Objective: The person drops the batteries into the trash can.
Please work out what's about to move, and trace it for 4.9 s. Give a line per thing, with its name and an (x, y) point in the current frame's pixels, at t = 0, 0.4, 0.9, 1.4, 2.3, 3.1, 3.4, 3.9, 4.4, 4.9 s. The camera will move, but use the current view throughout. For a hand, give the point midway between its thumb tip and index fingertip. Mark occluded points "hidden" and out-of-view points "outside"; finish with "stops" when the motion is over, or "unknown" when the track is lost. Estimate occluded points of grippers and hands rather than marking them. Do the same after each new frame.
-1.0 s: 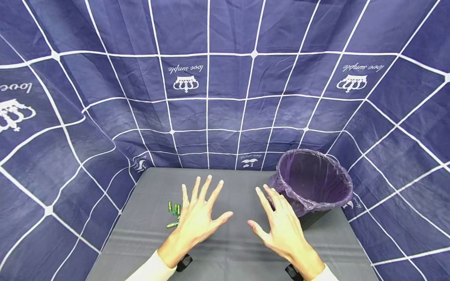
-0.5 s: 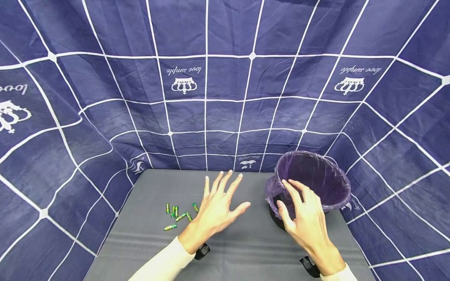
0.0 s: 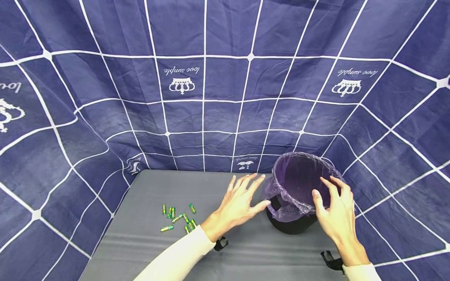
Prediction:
trash can with purple liner: (302, 192) (303, 191) (299, 191) (288, 192) (259, 198) (246, 199) stops
left hand: (266, 191) (279, 190) (277, 188) (266, 193) (235, 205) (221, 209) stops
right hand: (319, 187) (332, 184) (329, 186) (315, 187) (284, 189) (270, 187) (271, 186) (262, 179) stops

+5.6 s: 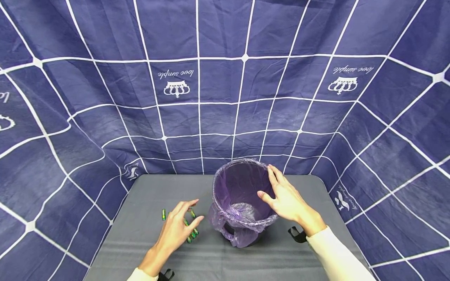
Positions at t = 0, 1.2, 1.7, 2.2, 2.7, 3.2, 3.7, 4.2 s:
green and gold battery: (193, 213) (193, 213) (193, 213) (193, 212) (193, 212) (193, 202) (196, 189) (201, 176)
left hand: (196, 212) (192, 214) (191, 216) (190, 217) (190, 215) (191, 206) (194, 192) (198, 178)

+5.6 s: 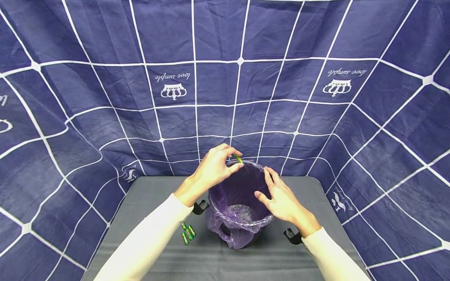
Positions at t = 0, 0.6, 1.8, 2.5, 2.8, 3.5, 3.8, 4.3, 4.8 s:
green and gold battery: (239, 159) (246, 216) stops
left hand: (240, 161) (233, 164) (197, 181) (191, 194) (190, 200) (190, 218) (190, 225) (191, 232) (191, 236)

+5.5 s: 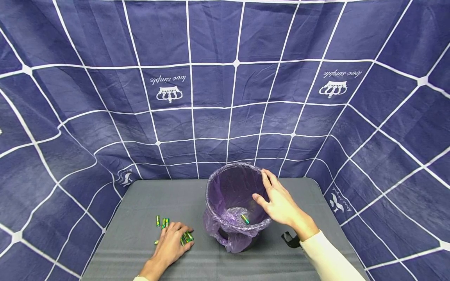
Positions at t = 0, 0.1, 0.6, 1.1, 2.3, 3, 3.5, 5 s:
green and gold battery: (190, 236) (190, 236) (189, 237) (190, 237) (190, 212) (191, 206) (193, 196) (214, 167)
left hand: (188, 242) (188, 242) (188, 242) (189, 241) (188, 216) (189, 209) (191, 199) (212, 170)

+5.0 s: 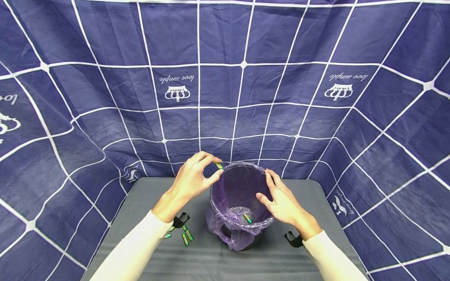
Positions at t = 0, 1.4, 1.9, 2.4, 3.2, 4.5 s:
green and gold battery: (219, 165) (236, 210) stops
left hand: (218, 168) (237, 166) (230, 168) (221, 171) (204, 179) (184, 221)

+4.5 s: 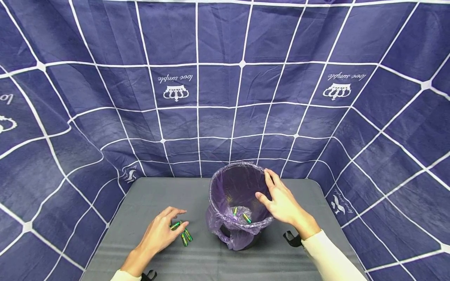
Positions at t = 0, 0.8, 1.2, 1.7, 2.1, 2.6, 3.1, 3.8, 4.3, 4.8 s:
green and gold battery: (184, 240) (184, 240) (184, 240) (184, 240) (184, 240) (185, 239) (185, 239) (184, 237) (184, 229) (185, 216)
left hand: (183, 221) (183, 235) (184, 242) (183, 246) (182, 246) (181, 246) (181, 247) (181, 243) (183, 235) (184, 221)

